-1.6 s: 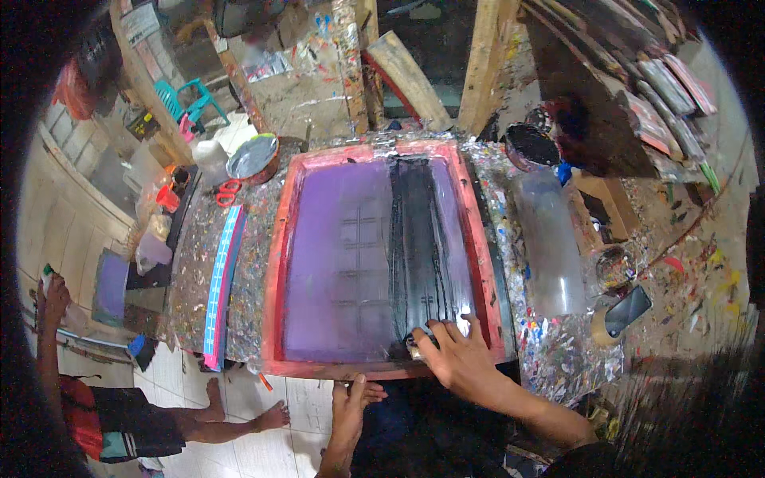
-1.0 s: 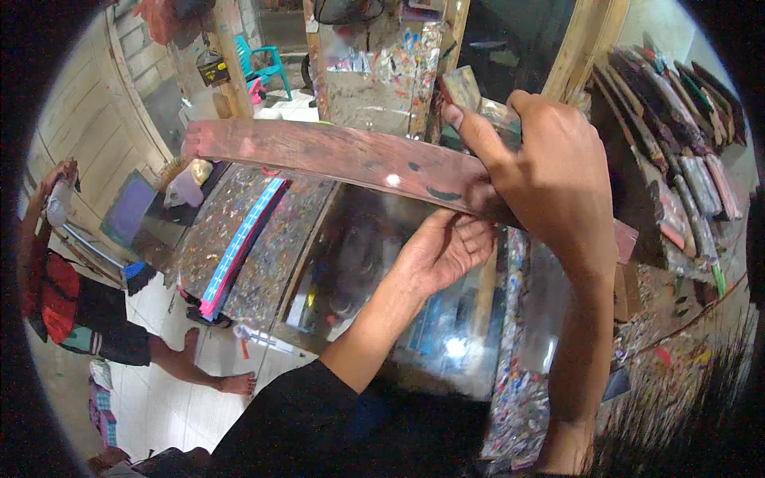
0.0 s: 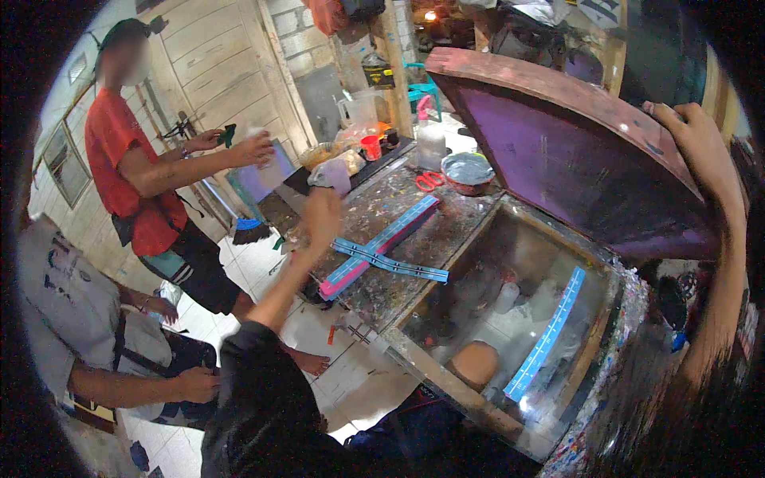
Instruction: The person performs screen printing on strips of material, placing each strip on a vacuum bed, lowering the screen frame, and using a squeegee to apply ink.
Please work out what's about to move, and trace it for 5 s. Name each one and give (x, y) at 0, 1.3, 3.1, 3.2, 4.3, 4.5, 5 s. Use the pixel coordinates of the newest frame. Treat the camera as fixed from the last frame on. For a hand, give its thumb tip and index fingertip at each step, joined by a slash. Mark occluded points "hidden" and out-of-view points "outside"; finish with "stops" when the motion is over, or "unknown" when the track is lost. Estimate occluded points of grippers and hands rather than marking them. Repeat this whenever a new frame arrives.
red wooden screen frame with purple mesh: (568, 161) (601, 160) (596, 164) (596, 165) (506, 309) (505, 315) (511, 315)
small squeegee: hidden hidden hidden hidden (581, 253) (572, 280) (500, 400)
clear plastic sheet: hidden (568, 341) (586, 352) (603, 357) (632, 384) stops
left hand: (355, 206)/(350, 207) (503, 384)/(525, 354) (561, 386)/(573, 363) (561, 378)/(572, 353) (430, 388)/(430, 387) stops
right hand: (662, 120)/(661, 108) (658, 83)/(657, 86) (654, 99)/(645, 95) (651, 109)/(645, 104) (584, 260)/(586, 243) (573, 287)/(576, 274) (499, 409)/(506, 396)

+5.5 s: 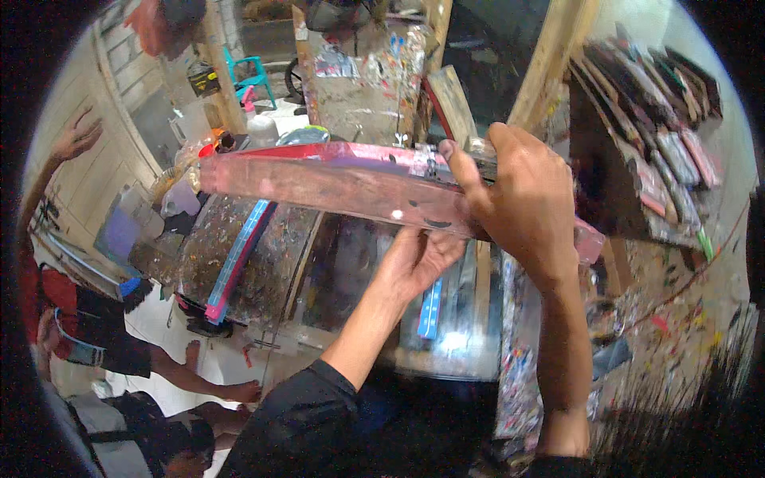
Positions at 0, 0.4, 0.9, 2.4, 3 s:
red wooden screen frame with purple mesh: (388, 185) (410, 126) (428, 111) (390, 104) (424, 85)
small squeegee: (480, 152) (485, 76) (479, 55) hidden hidden
clear plastic sheet: (545, 278) (545, 278) (545, 278) hidden (455, 269)
left hand: (425, 209)/(445, 208) (432, 162)/(465, 169) (448, 163)/(465, 170) (436, 294)/(436, 284) (424, 319)/(424, 286)
right hand: (451, 157)/(493, 164) (458, 77)/(500, 91) (462, 53)/(496, 70) (479, 16)/(508, 32) (485, 14)/(467, 9)

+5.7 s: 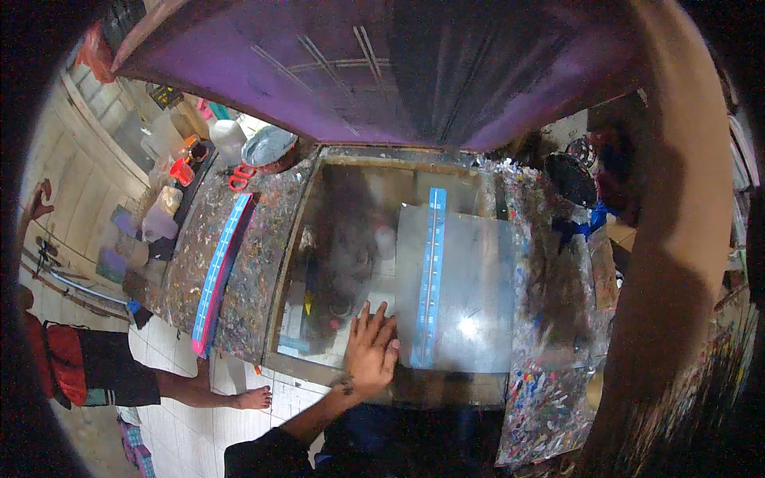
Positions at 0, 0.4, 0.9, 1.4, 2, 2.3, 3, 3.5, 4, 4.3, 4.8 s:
red wooden screen frame with purple mesh: hidden (358, 133) (378, 277) (378, 270) (380, 276) (378, 274) (266, 183) (314, 104) (356, 60) (381, 63) (380, 58)
small squeegee: hidden (464, 26) (406, 377) (435, 203) (431, 263) (417, 379) (471, 219) outside hidden hidden hidden
clear plastic sheet: (454, 289) (559, 284) (559, 284) (559, 284) (559, 284) (559, 284) (559, 284) (559, 284) (559, 284) (559, 284) (456, 289)
blue checked strip: (429, 277) (429, 277) hidden hidden hidden hidden hidden (445, 189) (277, 249) (230, 279) (230, 279)
left hand: (406, 348)/(400, 320) (386, 330)/(392, 298) (340, 388)/(339, 375) (346, 387)/(346, 381) (347, 397)/(354, 402) (344, 390)/(349, 392) (442, 191)/(470, 194) (410, 174)/(447, 190) (208, 234)/(222, 244) (252, 286)/(240, 271) (411, 359)/(413, 322)

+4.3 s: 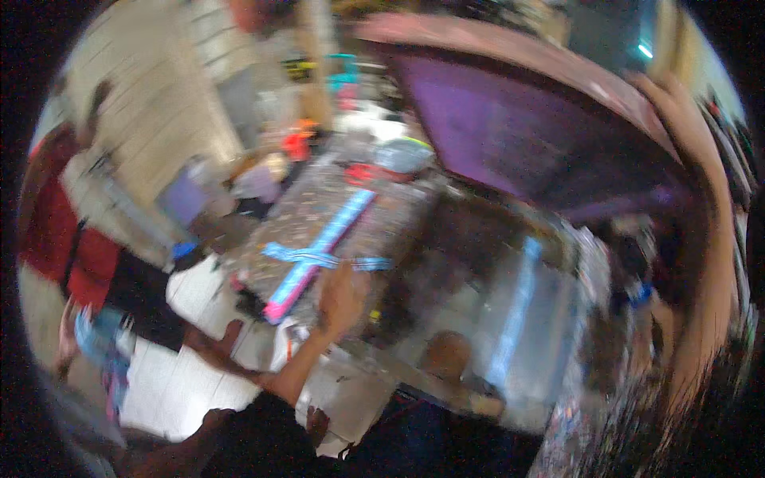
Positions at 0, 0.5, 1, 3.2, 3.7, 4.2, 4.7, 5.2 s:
red wooden screen frame with purple mesh: (532, 125) (545, 127) (552, 126) (532, 129) (453, 238) (460, 292) (460, 296) (450, 294)
small squeegee: hidden hidden hidden hidden hidden (482, 349) (523, 246) (490, 351)
clear plastic sheet: (526, 341) (535, 318) (533, 319) (522, 322) (567, 326) (611, 328) stops
left hand: (360, 272)/(348, 255) (476, 373)/(486, 341) (476, 374)/(488, 340) (473, 355)/(475, 328) (488, 330)/(476, 307) (416, 389)/(417, 383) (410, 395)/(410, 394) (405, 397)/(407, 395)
right hand: (650, 94)/(634, 73) (620, 56)/(601, 40) (617, 44)/(601, 33) (623, 51)/(608, 37) (584, 269)/(604, 263) (491, 350)/(494, 339) (527, 241)/(524, 229) (501, 358)/(501, 342)

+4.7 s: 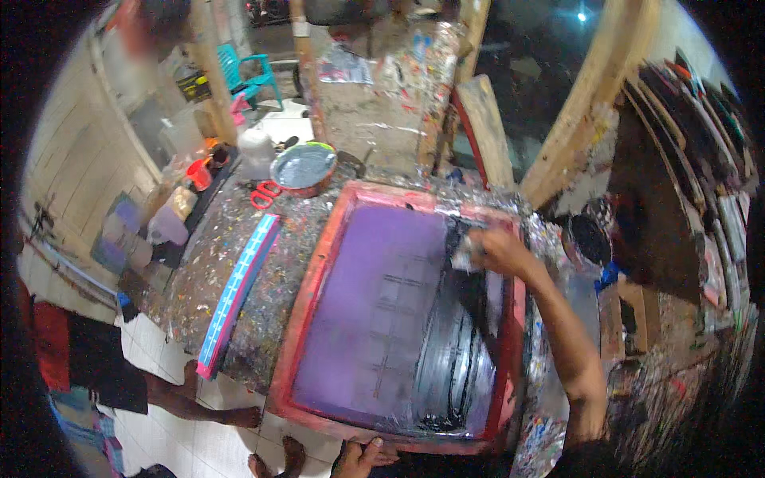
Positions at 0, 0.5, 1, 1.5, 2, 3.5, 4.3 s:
red wooden screen frame with purple mesh: (400, 317) (389, 317) (374, 316) (358, 218) (484, 267) (492, 128) (510, 127)
small squeegee: (466, 253) (441, 382) (472, 361) (529, 315) (621, 209) hidden hidden
clear plastic sheet: (582, 317) (582, 317) hidden hidden hidden hidden (485, 344)
blue checked strip: hidden hidden hidden (436, 309) hidden (243, 326) (243, 326)
left hand: (366, 431)/(367, 426) (362, 432)/(365, 428) (392, 408)/(394, 384) (484, 272)/(503, 274) (497, 255)/(519, 265) (512, 371)/(508, 349) (441, 390)/(449, 356)
right hand: (470, 248)/(466, 234) (454, 388)/(452, 371) (487, 381)/(522, 356) (568, 219)/(599, 211) (611, 197)/(627, 221) (624, 72)/(607, 46) (618, 38)/(584, 20)

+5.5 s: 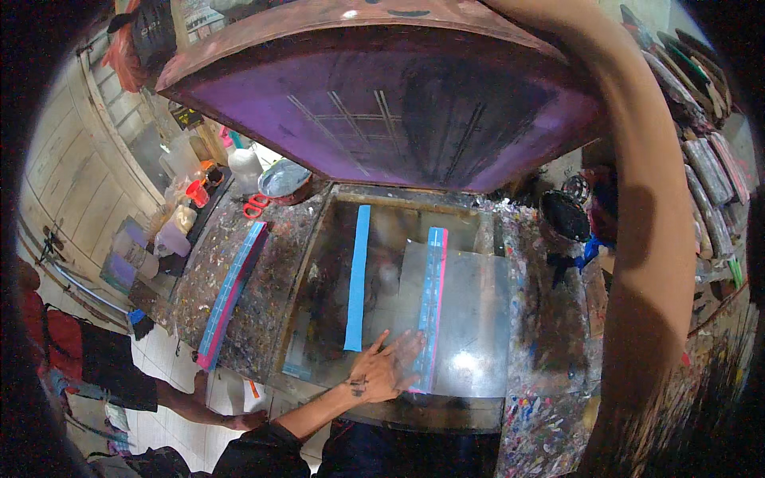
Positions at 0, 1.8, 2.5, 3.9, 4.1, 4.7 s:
red wooden screen frame with purple mesh: (385, 110) (388, 130) (379, 115) (358, 296) (370, 306) (371, 306)
small squeegee: hidden hidden hidden (426, 349) (427, 362) (433, 216)
clear plastic sheet: (454, 320) (462, 321) (450, 317) (572, 306) stops
left hand: (416, 375)/(423, 340) (419, 372)/(422, 338) (416, 386)/(415, 355) (305, 376)/(316, 352) (346, 404)/(349, 395) (350, 411)/(348, 403)
right hand: outside outside outside (403, 362)/(439, 349) (426, 358)/(437, 340) (428, 220)/(426, 204)

